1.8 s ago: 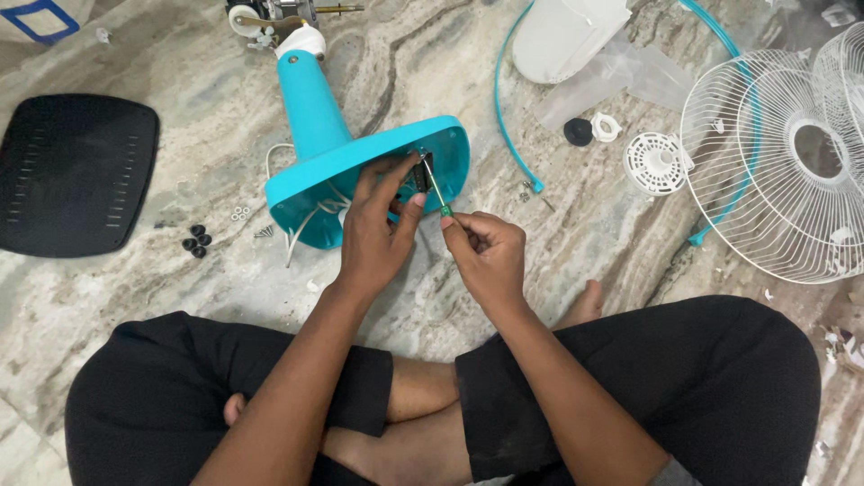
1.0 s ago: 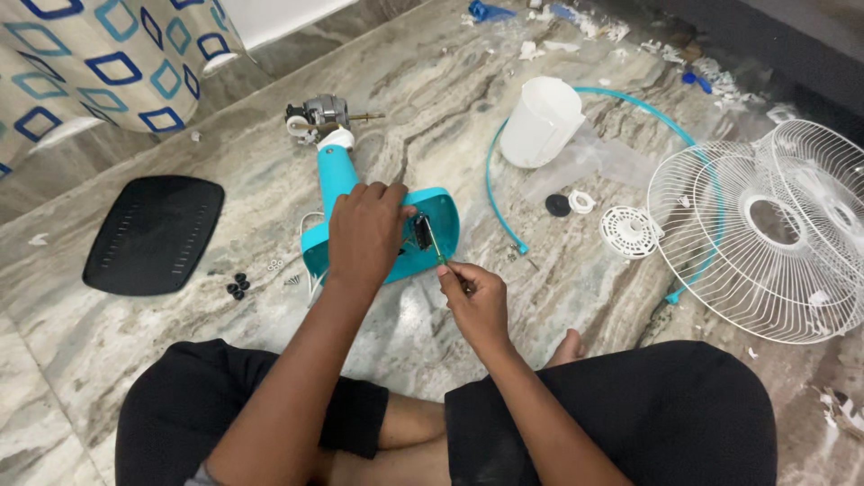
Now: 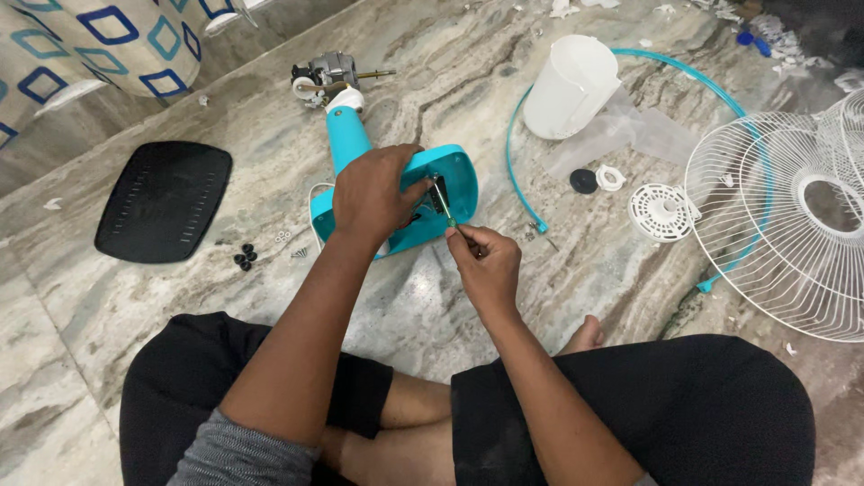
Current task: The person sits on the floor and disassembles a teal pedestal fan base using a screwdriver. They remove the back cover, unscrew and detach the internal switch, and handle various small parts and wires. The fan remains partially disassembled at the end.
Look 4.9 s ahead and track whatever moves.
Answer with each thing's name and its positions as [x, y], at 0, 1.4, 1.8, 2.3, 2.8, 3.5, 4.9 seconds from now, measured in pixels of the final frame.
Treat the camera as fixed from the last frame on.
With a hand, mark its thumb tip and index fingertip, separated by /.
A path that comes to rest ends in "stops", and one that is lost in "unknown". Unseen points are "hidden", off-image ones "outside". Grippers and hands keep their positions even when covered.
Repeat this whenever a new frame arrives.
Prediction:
right hand: [450, 233]/[450, 229] [452, 231]/[452, 233] [453, 228]/[468, 232] [463, 229]/[467, 221] [460, 229]/[466, 218] [455, 230]/[459, 221] [451, 222]/[460, 214]

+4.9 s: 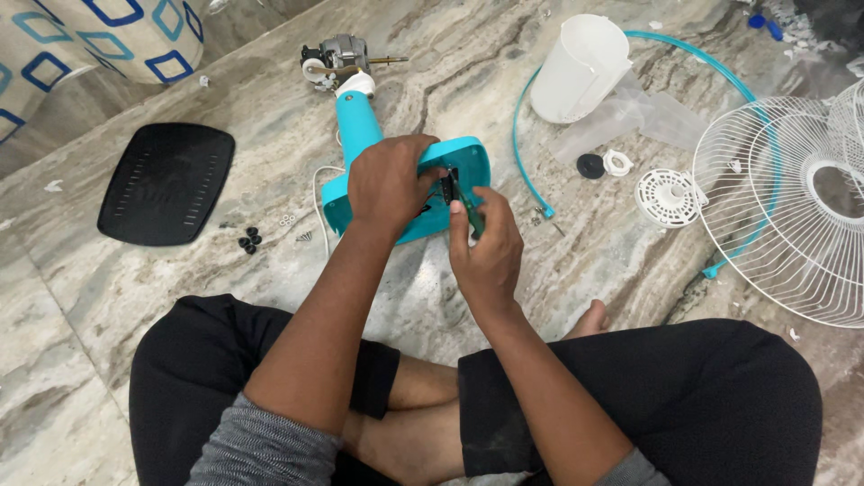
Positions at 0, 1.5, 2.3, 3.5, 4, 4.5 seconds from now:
green-handled screwdriver: [467, 207] [464, 200] [463, 203] [460, 204] [464, 209] [602, 196]
right hand: [462, 205]/[472, 197] [467, 203]/[467, 195] [467, 209]/[468, 194] [456, 209]/[461, 198] [463, 232]/[449, 218] [575, 206]/[584, 198]

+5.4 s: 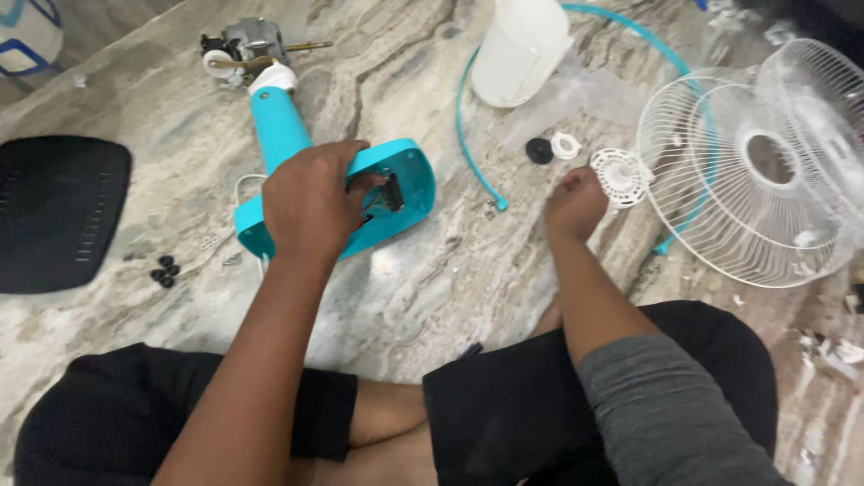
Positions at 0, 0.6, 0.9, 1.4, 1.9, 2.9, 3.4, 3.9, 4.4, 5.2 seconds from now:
green-handled screwdriver: hidden hidden hidden [430, 233] [427, 229] [423, 228] [412, 223] stops
right hand: [566, 185]/[566, 182] [563, 184]/[558, 180] [547, 146]/[539, 136] [431, 240]/[435, 228] [421, 236]/[429, 217] [417, 236]/[425, 215] [413, 239]/[416, 218] [409, 230]/[412, 208] [407, 233]/[418, 218] [407, 232]/[416, 218]

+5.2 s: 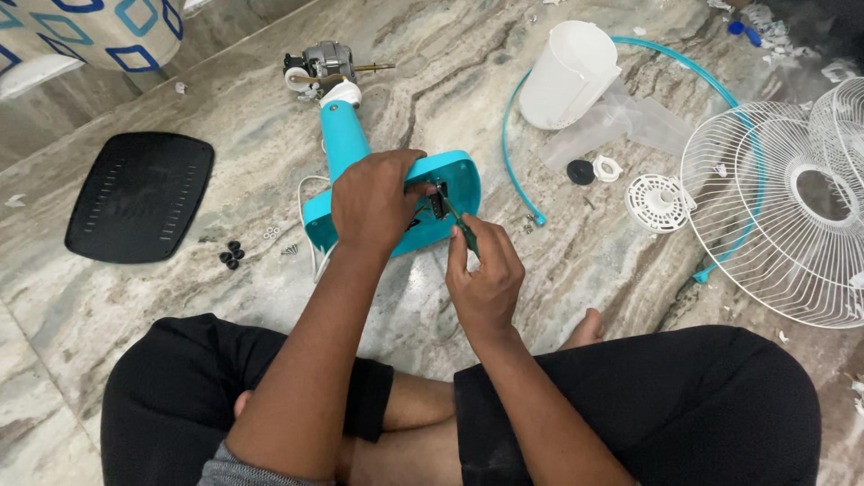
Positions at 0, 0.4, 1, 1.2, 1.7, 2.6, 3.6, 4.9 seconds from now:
green-handled screwdriver: [459, 221] [455, 218] [457, 221] [460, 223] [459, 219] [461, 222] [482, 215] [469, 214]
left hand: [432, 189]/[422, 159] [433, 190]/[422, 160] [432, 191]/[422, 158] [431, 191]/[421, 159] [432, 190]/[422, 159] [431, 189]/[421, 159] [430, 190]/[419, 160] [418, 198]/[412, 139]
right hand: [457, 229]/[466, 217] [458, 233]/[460, 218] [461, 228]/[464, 216] [459, 233]/[466, 215] [463, 226]/[468, 212] [460, 230]/[468, 212] [469, 219]/[484, 192] [443, 206]/[437, 209]

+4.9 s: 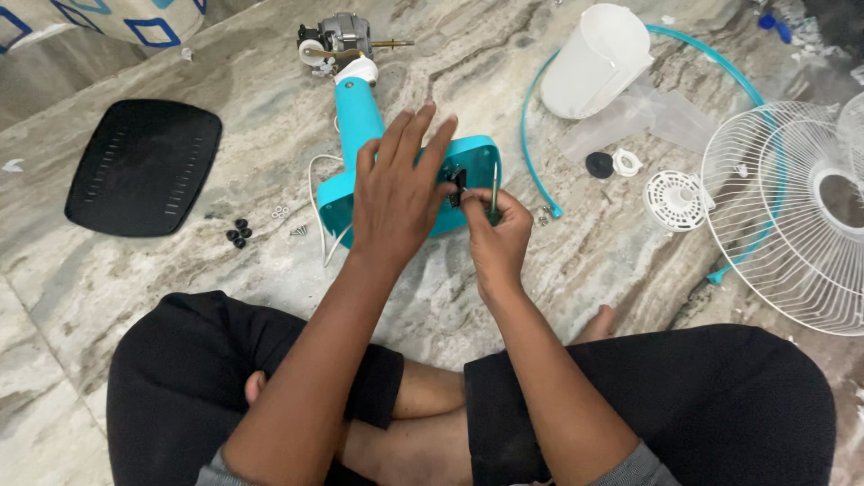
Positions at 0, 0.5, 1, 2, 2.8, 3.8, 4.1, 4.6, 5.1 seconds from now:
green-handled screwdriver: [494, 205] [517, 236] [495, 261] [492, 251] [490, 249] [499, 242] [550, 233] stops
left hand: [447, 187]/[447, 124] [471, 267]/[464, 251] [469, 282]/[466, 268] [461, 267]/[458, 262] [464, 264]/[460, 258] stops
right hand: [467, 196]/[461, 198] [501, 247]/[504, 240] [480, 275]/[482, 272] [472, 265]/[469, 266] [469, 261]/[467, 262] [481, 258]/[476, 257] [539, 248]/[540, 247] stops

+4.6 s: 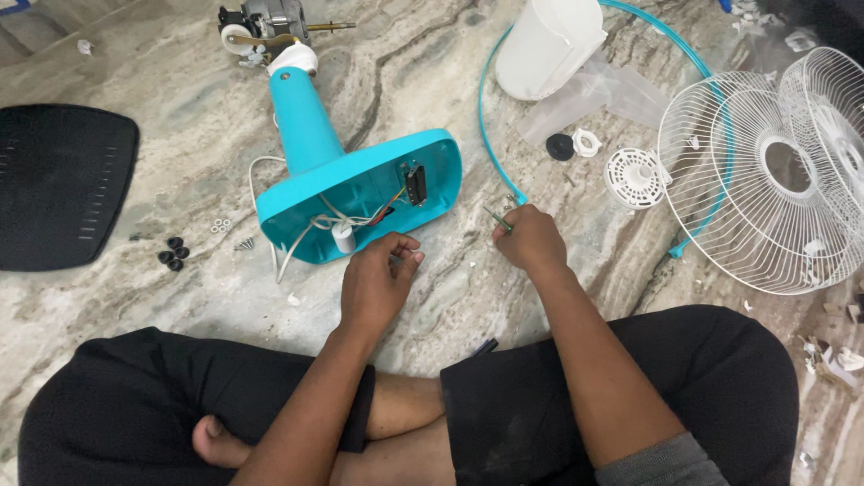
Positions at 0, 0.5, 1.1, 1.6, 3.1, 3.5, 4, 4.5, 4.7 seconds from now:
green-handled screwdriver: [504, 223] [508, 219] [502, 221] [508, 254] [445, 246] [438, 237] stops
left hand: [421, 257]/[414, 249] [418, 257]/[413, 249] [419, 255]/[412, 250] [406, 225]/[420, 221] [413, 216]/[416, 223] [409, 213]/[425, 220] [409, 207]/[422, 205] [395, 212]/[404, 213] [404, 211]/[413, 209]
right hand: [500, 238]/[501, 236] [501, 239]/[502, 235] [489, 243]/[498, 239] [496, 263]/[497, 249] [438, 251]/[433, 255] [440, 245]/[430, 263] [436, 256]/[429, 265] [433, 259]/[427, 257] [434, 255]/[428, 257]

